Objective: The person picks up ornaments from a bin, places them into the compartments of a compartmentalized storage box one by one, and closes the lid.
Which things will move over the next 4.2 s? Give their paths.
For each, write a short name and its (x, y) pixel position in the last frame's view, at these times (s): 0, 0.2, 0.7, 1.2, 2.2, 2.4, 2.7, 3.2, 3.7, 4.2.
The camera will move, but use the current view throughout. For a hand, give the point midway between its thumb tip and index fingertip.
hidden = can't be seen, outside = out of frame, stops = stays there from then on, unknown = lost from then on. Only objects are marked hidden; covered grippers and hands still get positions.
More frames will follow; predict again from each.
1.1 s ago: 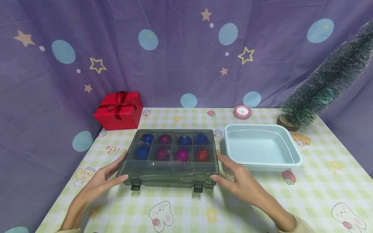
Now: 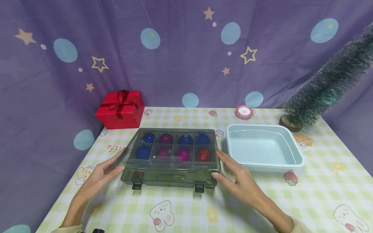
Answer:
translucent grey compartment box with hinged lid: (171, 154) (171, 152) (170, 148) (170, 146) (170, 147) (170, 148) (171, 153) (172, 156) stops
left hand: (120, 157) (119, 154) (115, 151) (114, 155) (116, 154) (116, 152) (119, 156) (123, 166) stops
right hand: (211, 162) (213, 160) (204, 168) (184, 149) (181, 166) (189, 181) (209, 187) (211, 173) (209, 177) (205, 179)

